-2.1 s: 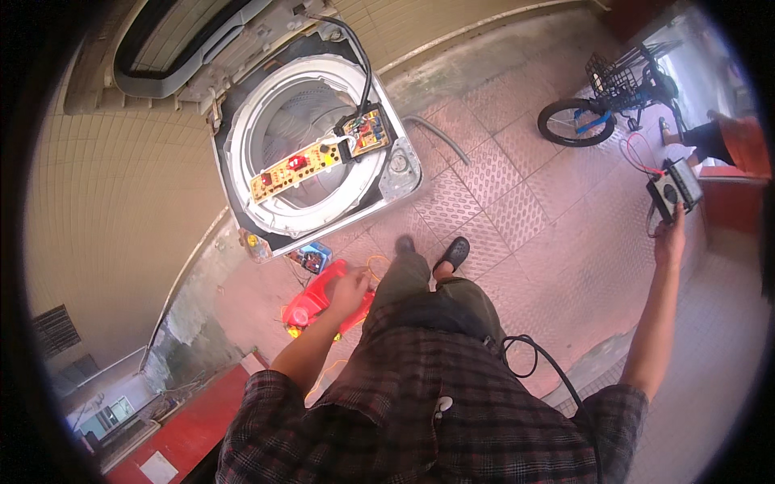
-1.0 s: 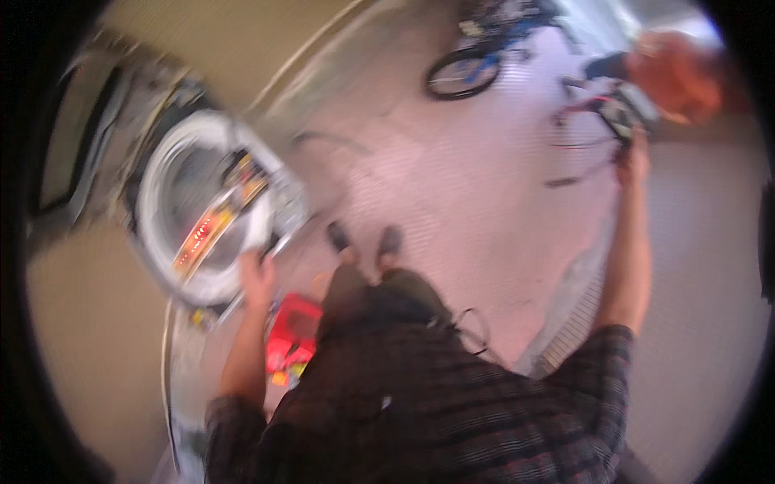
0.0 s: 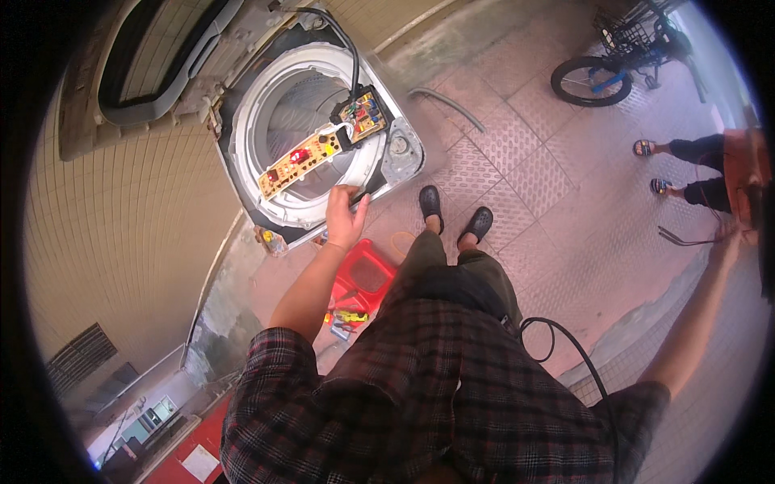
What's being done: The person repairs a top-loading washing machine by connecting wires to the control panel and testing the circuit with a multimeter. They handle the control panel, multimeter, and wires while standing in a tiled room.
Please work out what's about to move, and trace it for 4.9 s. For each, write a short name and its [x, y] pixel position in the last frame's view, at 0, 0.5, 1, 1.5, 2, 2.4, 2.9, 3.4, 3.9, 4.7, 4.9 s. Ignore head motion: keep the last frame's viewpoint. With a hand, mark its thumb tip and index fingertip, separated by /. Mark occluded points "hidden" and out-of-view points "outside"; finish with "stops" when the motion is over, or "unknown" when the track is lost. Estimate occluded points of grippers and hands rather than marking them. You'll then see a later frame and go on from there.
left hand: [364, 199]/[353, 192] [385, 302]/[380, 302] [386, 322]/[379, 316] [401, 333]/[398, 329] [418, 326]/[415, 322] [448, 354]/[448, 352] [441, 397]/[443, 394] [512, 386]/[509, 385] [395, 404]/[394, 403] [336, 303]/[326, 307] [337, 304]/[324, 308]
right hand: [735, 223]/[730, 217] [583, 199]/[590, 194] [394, 245]/[404, 242] [348, 238]/[352, 230] [397, 235]/[400, 232] [510, 205]/[513, 199] [459, 270]/[464, 263] [430, 294]/[438, 284] [447, 320]/[455, 308] [465, 307]/[473, 304] [471, 309]/[478, 307]

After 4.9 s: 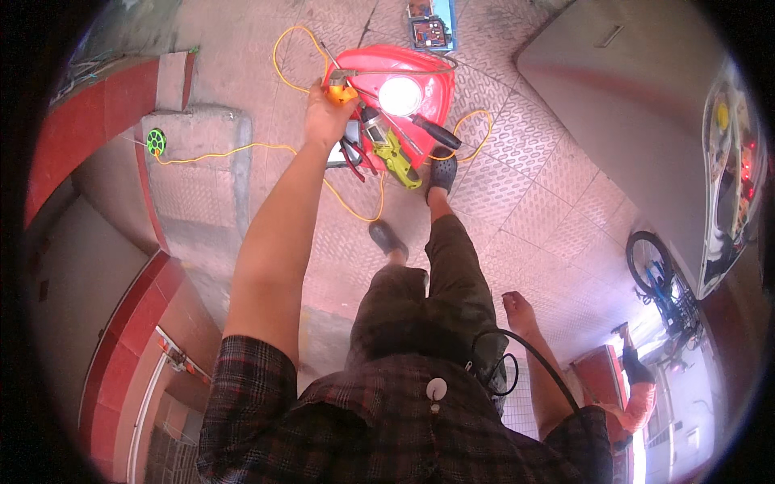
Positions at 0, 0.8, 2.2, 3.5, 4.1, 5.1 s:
yellow extension socket: [341, 93] [301, 103] [304, 169] [335, 103] [343, 91] [344, 102]
grey power plug with cord: [339, 76] [294, 75] [294, 132] [654, 123] [639, 169] hidden
left hand: [359, 98]/[322, 77] [322, 106]/[270, 84] [340, 167]/[288, 126] [347, 114]/[326, 91] [355, 104]/[326, 81] unknown
right hand: [504, 298]/[503, 298] [539, 242]/[541, 235] [290, 114]/[318, 106] [675, 158]/[662, 121] [648, 200]/[641, 168] unknown

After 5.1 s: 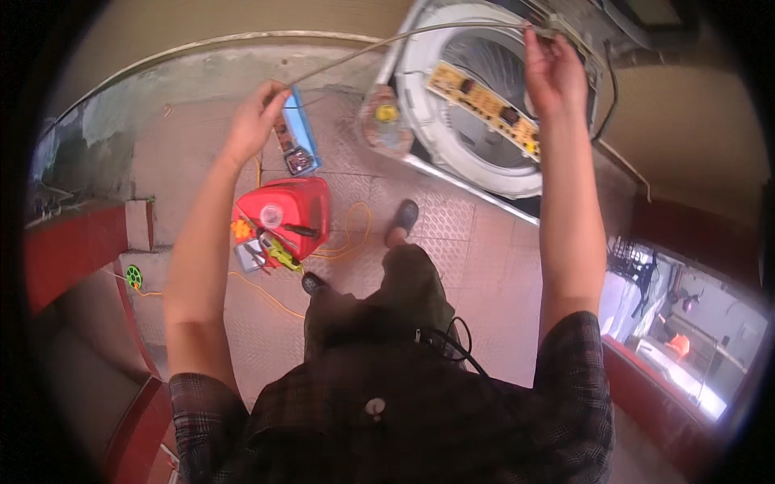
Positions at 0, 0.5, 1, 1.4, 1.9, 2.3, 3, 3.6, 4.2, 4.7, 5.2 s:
grey power plug with cord: [547, 28] [438, 59] [442, 76] hidden hidden hidden hidden hidden [436, 82] stops
washing machine control board assembly: [511, 117] [511, 117] [511, 117] [511, 117] [511, 117] [511, 117] [511, 117] [511, 117] [511, 117] [511, 117] [519, 136]
white zip tie: hidden hidden hidden hidden hidden hidden [235, 216] [171, 201] [508, 201] [595, 201] [545, 200]
left hand: [291, 93]/[290, 90] [418, 21]/[415, 15] [396, 33]/[388, 10] [237, 218]/[236, 218] [259, 247]/[259, 250] [248, 221]/[245, 225] [243, 220]/[240, 221] [176, 199]/[174, 197] [501, 183]/[501, 175] [543, 163]/[554, 151] [533, 159]/[550, 151]
right hand: [559, 43]/[544, 32] [536, 156]/[521, 152] [497, 209]/[491, 204] [416, 181]/[408, 173] [420, 193]/[405, 185] [427, 203]/[414, 191] [426, 205]/[416, 192] [402, 204]/[394, 187] [508, 217]/[497, 225] [583, 197]/[577, 202] [540, 187]/[546, 169]

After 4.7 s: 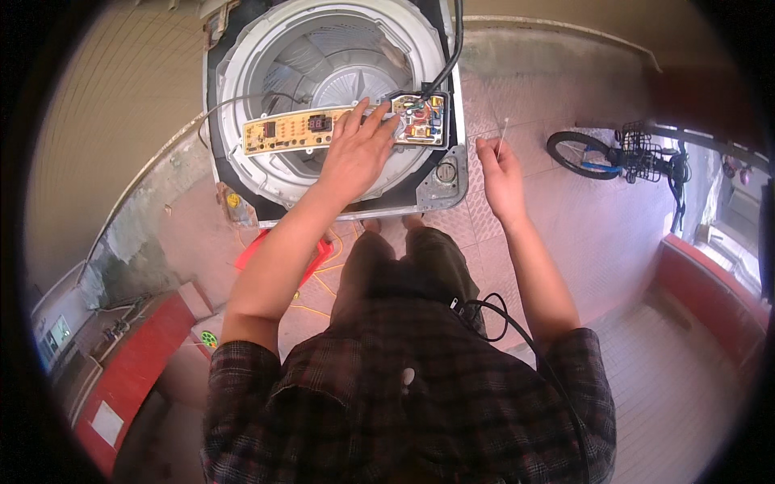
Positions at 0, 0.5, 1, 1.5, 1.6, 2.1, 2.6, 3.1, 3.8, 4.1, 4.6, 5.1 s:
white zip tie: [501, 139] [421, 177] [406, 174] [481, 122] [476, 109] [472, 76] [468, 73] [556, 139] [511, 138] [500, 132] [469, 116] [471, 118]
left hand: [385, 144]/[392, 120] [379, 142]/[395, 119] [375, 136]/[394, 118] [427, 105]/[404, 86] [426, 107]/[401, 96] [429, 108]/[423, 99] [428, 99]/[428, 94] [429, 99]/[427, 92] [412, 81]/[403, 65] [432, 124]/[444, 124] [410, 91]/[414, 85] [424, 76]/[418, 78]
right hand: [476, 144]/[474, 153] [401, 168]/[407, 138] [391, 166]/[402, 139] [463, 122]/[466, 117] [460, 109]/[463, 102] [444, 77]/[439, 78] [448, 71]/[445, 82] [551, 128]/[530, 130] [507, 134]/[504, 129] [498, 136]/[498, 131] [466, 116]/[467, 110] [474, 122]/[465, 116]

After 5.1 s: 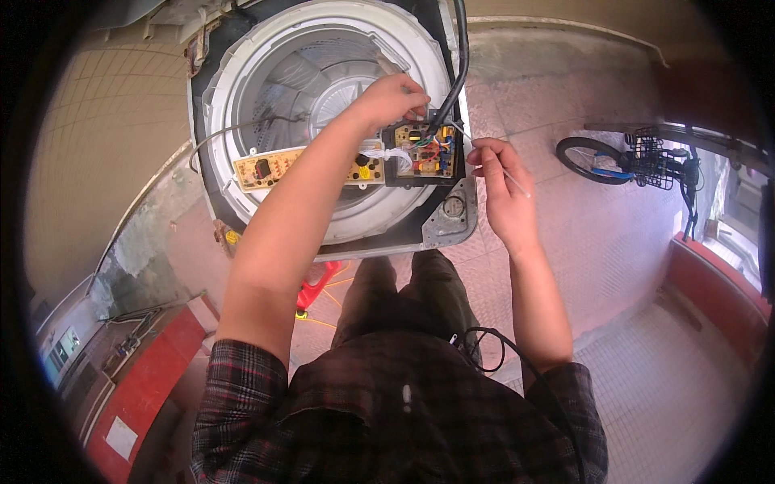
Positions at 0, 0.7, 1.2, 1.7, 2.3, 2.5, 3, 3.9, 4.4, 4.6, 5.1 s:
white zip tie: [482, 149] [470, 156] [422, 159] [446, 128] [442, 140] [439, 136] [430, 150] stops
left hand: [429, 96]/[421, 96] [424, 85]/[424, 84] [404, 81]/[398, 83] [414, 91]/[411, 88] [434, 101]/[430, 96] [423, 116]/[420, 108] [430, 136]/[434, 129] [435, 144]/[433, 131] [435, 141]/[429, 122] stops
right hand: [486, 154]/[475, 146] [466, 164]/[467, 154] [442, 188]/[451, 164] [462, 95]/[449, 93] [449, 104]/[442, 99] [449, 104]/[442, 97] [451, 107]/[443, 94] [456, 119]/[447, 121] [462, 112]/[450, 114] [462, 115]/[451, 116] [455, 124]/[444, 124]

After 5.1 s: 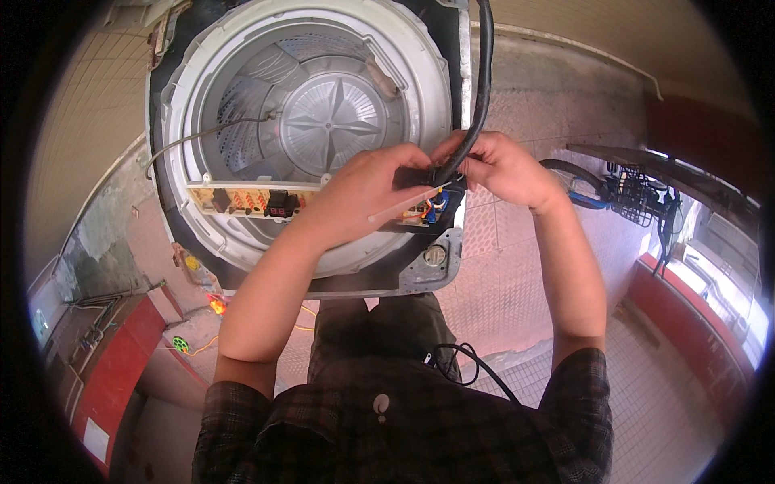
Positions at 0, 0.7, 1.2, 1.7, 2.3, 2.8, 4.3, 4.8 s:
white zip tie: [423, 196] [415, 194] [424, 167] [448, 171] [451, 177] [454, 177] [429, 195] [448, 207]
left hand: [431, 194]/[423, 168] [426, 191]/[427, 170] [426, 176]/[427, 153] [418, 163]/[430, 147] [428, 180]/[430, 170] [433, 177]/[434, 182] [433, 206]/[442, 206] [427, 163]/[434, 175]
right hand: [452, 167]/[438, 166] [448, 178]/[450, 163] [437, 167]/[439, 150] [496, 176]/[499, 153] [468, 186]/[467, 168] [465, 187]/[465, 172] [456, 214]/[455, 211] [462, 250]/[459, 252]

